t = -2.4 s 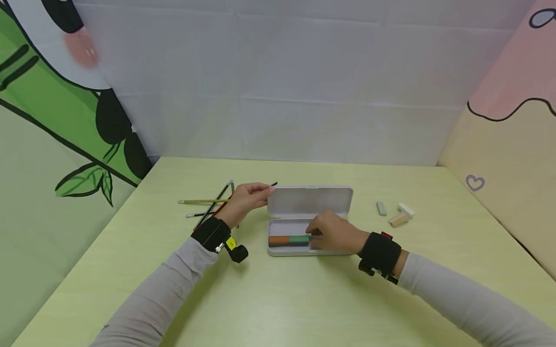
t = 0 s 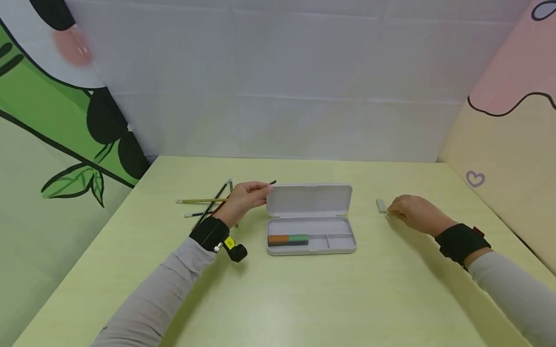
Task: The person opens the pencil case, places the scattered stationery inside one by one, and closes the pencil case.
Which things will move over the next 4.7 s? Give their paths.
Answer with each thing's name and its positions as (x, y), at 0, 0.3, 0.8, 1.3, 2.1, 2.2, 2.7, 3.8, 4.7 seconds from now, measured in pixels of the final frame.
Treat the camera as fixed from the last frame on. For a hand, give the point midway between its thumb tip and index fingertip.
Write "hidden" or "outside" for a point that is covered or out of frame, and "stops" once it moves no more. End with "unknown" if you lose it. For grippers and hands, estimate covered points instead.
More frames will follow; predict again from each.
tan eraser: hidden (392, 215) (369, 215) (350, 233) (328, 237) (325, 239) (309, 248) (315, 236) hidden
left hand: (265, 189) (265, 188) (265, 189) (259, 197) (258, 198) (258, 198) (259, 198) (264, 189) unknown
right hand: (382, 215) (373, 214) (359, 216) (342, 231) (324, 237) (321, 239) (304, 249) (307, 239) unknown

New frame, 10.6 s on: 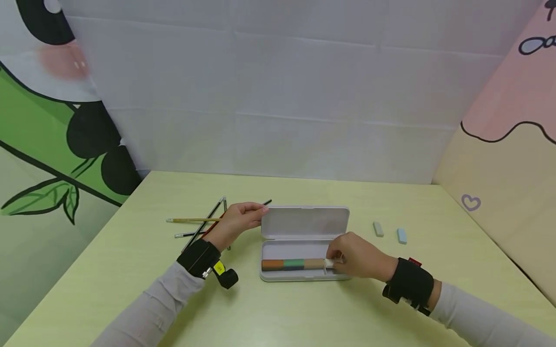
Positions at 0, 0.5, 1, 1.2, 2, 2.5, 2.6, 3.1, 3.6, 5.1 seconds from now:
light blue eraser: (401, 235) (401, 235) (401, 235) (401, 235) (401, 235) (402, 235) (401, 234) (394, 229) (388, 225) (334, 263)
right hand: (323, 262) (322, 264) (323, 261) (331, 247) (384, 223) (392, 233) (390, 233) (385, 230) (377, 222) (327, 262)

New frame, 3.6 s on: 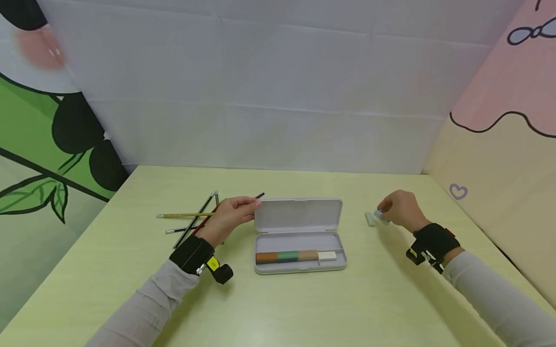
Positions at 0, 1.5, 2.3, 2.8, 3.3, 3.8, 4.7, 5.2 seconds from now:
light blue eraser: (381, 216) (329, 255) (327, 260) (325, 260) (324, 267) stops
right hand: (370, 213) (321, 253) (318, 258) (315, 259) (320, 249) (354, 215) (362, 226) (352, 221)

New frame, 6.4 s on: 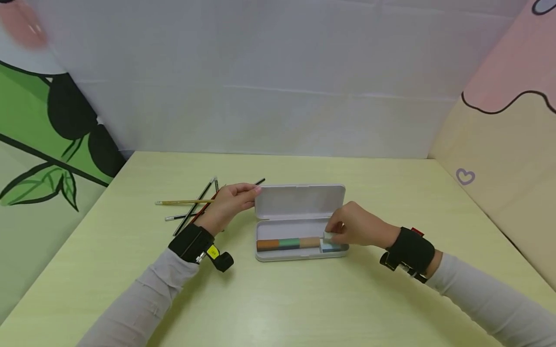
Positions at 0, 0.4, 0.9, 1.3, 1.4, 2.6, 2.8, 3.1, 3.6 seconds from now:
right hand: (320, 237) (317, 240) (318, 239) (317, 240) (317, 241) (330, 185) (328, 189) (324, 197) unknown

